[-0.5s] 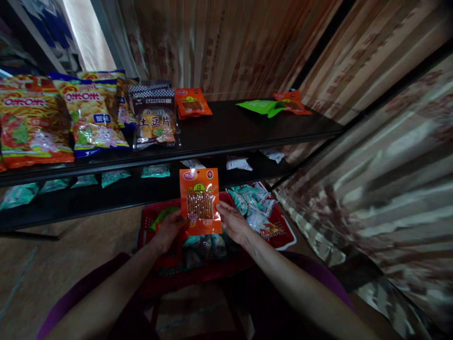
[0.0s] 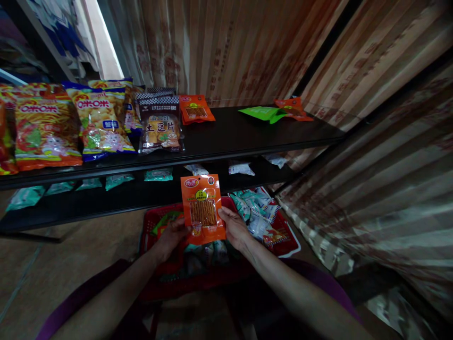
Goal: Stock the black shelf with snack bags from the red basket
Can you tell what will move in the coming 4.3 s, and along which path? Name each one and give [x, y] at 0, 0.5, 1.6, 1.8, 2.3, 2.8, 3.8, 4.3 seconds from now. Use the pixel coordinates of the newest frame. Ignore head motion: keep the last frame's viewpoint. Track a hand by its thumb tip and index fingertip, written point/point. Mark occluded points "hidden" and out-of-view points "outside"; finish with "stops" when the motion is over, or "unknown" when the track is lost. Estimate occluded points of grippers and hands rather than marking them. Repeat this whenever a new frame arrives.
orange spicy-strip snack packet: [202, 209] [204, 211] [225, 180] [228, 153] [207, 96] [200, 104] [199, 105] [199, 109]
left hand: [196, 228]/[199, 223] [199, 230]/[202, 225] [212, 191]/[212, 194] [215, 166]/[216, 166] [201, 112]/[196, 100] [194, 115]/[191, 105] [199, 117]/[196, 112] [204, 122]/[195, 118]
right hand: [217, 209]/[214, 208] [220, 209]/[214, 208] [243, 185]/[236, 181] [244, 157]/[239, 155] [220, 100]/[216, 100] unknown

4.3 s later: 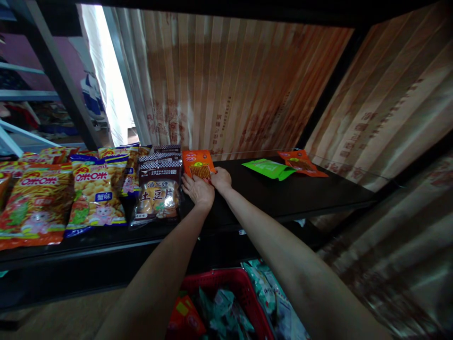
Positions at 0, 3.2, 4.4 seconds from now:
orange spicy-strip snack packet: [199, 167] [197, 176] [197, 176]
orange spicy-strip snack packet: [185, 320] outside outside
left hand: [204, 182]/[195, 176] [155, 321]/[160, 315] [171, 304]/[170, 308]
right hand: [212, 173]/[211, 172] [208, 329]/[207, 309] [213, 327]/[207, 317]

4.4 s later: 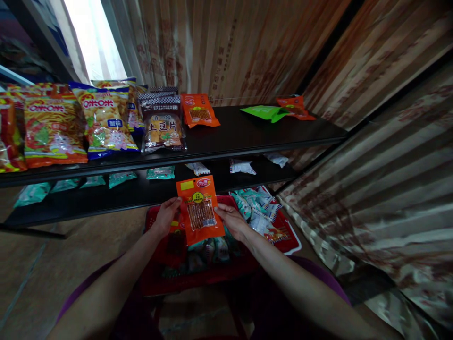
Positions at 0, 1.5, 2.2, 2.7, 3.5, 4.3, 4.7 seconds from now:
left hand: [184, 199]/[183, 205] [190, 213]/[188, 214] [190, 208]/[189, 209] [201, 214]/[201, 215] [180, 199]/[180, 197] [180, 197]/[181, 195] [184, 203]/[183, 200]
right hand: [213, 208]/[208, 208] [213, 204]/[210, 204] [213, 209]/[211, 201] [202, 220]/[199, 207] [207, 219]/[206, 217] [210, 214]/[206, 209] [210, 214]/[207, 209]

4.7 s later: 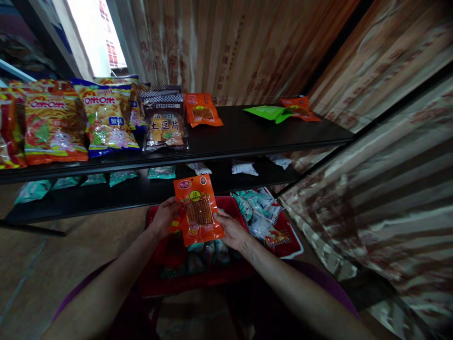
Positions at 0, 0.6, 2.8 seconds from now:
left hand: [185, 204]/[184, 201] [186, 204]/[184, 200] [197, 221]/[196, 199]
right hand: [211, 216]/[208, 210] [212, 215]/[209, 210] [219, 206]/[220, 202]

